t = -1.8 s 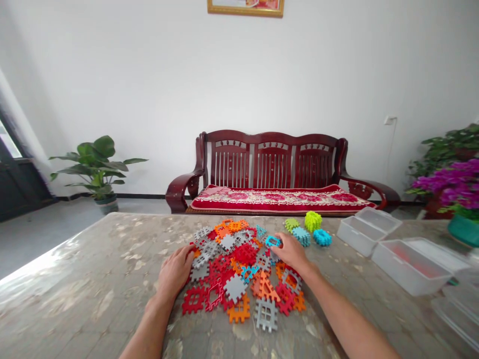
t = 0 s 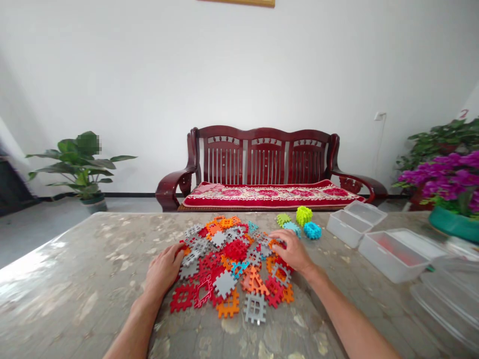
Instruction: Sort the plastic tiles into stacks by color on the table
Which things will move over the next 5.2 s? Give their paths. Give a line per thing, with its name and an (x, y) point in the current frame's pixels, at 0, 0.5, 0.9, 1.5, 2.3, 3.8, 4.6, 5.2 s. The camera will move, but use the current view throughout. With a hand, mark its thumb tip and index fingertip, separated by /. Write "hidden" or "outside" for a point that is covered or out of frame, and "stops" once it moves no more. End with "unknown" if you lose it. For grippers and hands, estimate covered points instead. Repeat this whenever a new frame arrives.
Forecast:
solid blue tile: hidden hidden (260, 245) (269, 241) (270, 238) (313, 226) (313, 226) hidden
blue triangle tile: (239, 267) (239, 267) (239, 267) (239, 267) (239, 267) (239, 268) (274, 227) (315, 225)
right hand: (276, 244)/(270, 238) (266, 258)/(253, 251) (264, 249)/(256, 243) (278, 243)/(269, 235) (272, 243)/(270, 228) (243, 269)/(240, 263) (283, 228)/(281, 229) (324, 227)/(322, 226)

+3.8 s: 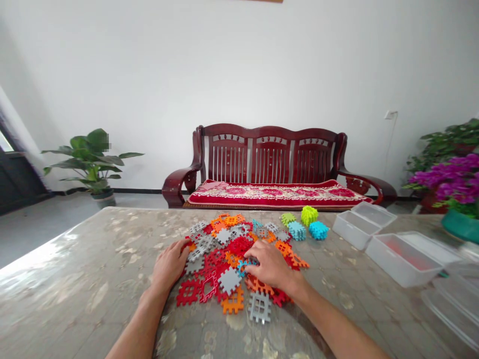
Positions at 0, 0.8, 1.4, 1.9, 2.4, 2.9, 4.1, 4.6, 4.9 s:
blue triangle tile: (243, 265) (279, 226) (321, 225) stops
pale blue tile: (257, 225) (257, 225) (257, 225) (257, 225) (255, 223) hidden (268, 231) (274, 225) (294, 225)
right hand: (248, 267)/(245, 261) (288, 227)/(286, 228) (330, 227)/(328, 226) (322, 227)/(320, 223) (257, 224)/(256, 220) (255, 225)/(254, 220) (276, 233)/(272, 229) (284, 229)/(279, 225) (303, 228)/(300, 223)

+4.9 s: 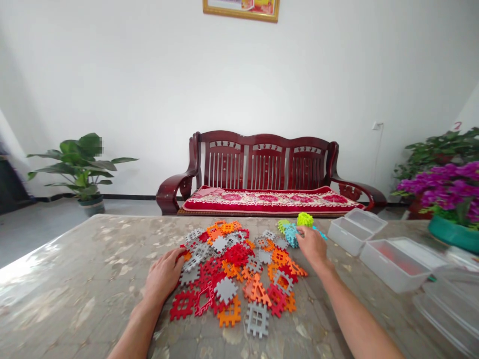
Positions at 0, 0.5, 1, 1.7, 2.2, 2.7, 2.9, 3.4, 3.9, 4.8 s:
left hand: (182, 255)/(186, 251) (182, 254)/(185, 248) (226, 239)/(226, 233) (201, 244)/(203, 243) (225, 220)/(222, 215) unknown
right hand: (299, 235)/(296, 230) (279, 252)/(275, 245) (277, 253)/(273, 252) stops

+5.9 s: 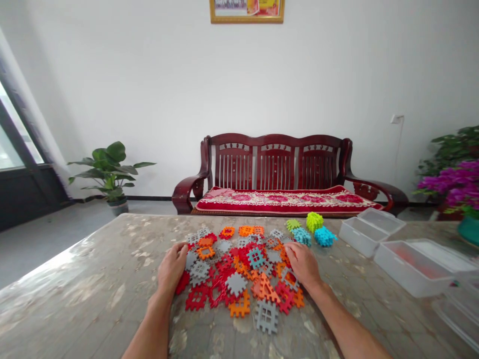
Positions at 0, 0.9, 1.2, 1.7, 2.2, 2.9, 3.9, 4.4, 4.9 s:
pale blue square window tile: (256, 257) (256, 257) (256, 257) (256, 257) (258, 254) (300, 232) stops
right hand: (288, 246)/(282, 246) (309, 238)/(306, 236) (303, 238)/(298, 238) (268, 253)/(266, 245) (258, 262)/(257, 244) (299, 234)/(307, 226) (283, 240)/(279, 236) (281, 237)/(277, 235) (284, 240)/(277, 234)

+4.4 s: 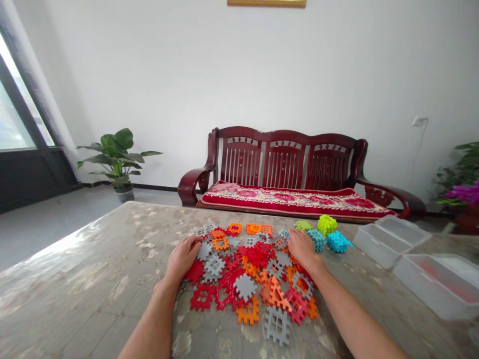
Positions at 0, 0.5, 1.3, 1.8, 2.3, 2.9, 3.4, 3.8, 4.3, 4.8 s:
pale blue toothed tile: (284, 234) (287, 235) (321, 232) (316, 233) stops
left hand: (198, 243)/(202, 241) (197, 243)/(202, 242) (198, 242)/(202, 242) (198, 242)/(202, 242) (218, 242)/(220, 240) (214, 249)/(220, 248) (197, 244)/(202, 240) stops
right hand: (290, 239)/(286, 236) (294, 242)/(286, 235) (331, 233)/(332, 225) (323, 232)/(322, 228) (296, 238)/(289, 233) (250, 253)/(242, 255) (240, 261)/(229, 258) (233, 256)/(231, 255) (247, 237)/(240, 236) (235, 259)/(232, 260)

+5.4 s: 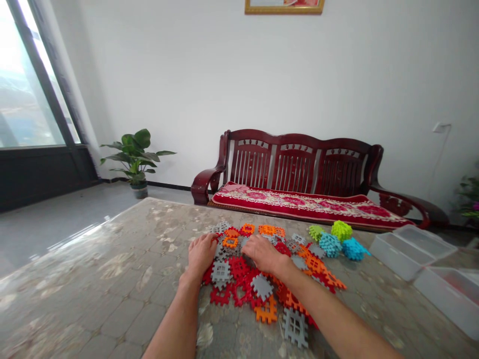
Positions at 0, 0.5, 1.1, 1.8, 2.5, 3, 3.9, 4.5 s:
pale blue triangle tile: hidden hidden hidden (263, 248) (251, 253) (248, 254) (328, 234) (329, 237)
right hand: (253, 255)/(246, 257) (256, 255)/(250, 253) (259, 254)/(255, 251) (280, 247)/(269, 249) (260, 255)/(259, 253) (257, 254)/(253, 251) (340, 238)/(335, 238) (335, 250)/(331, 246)

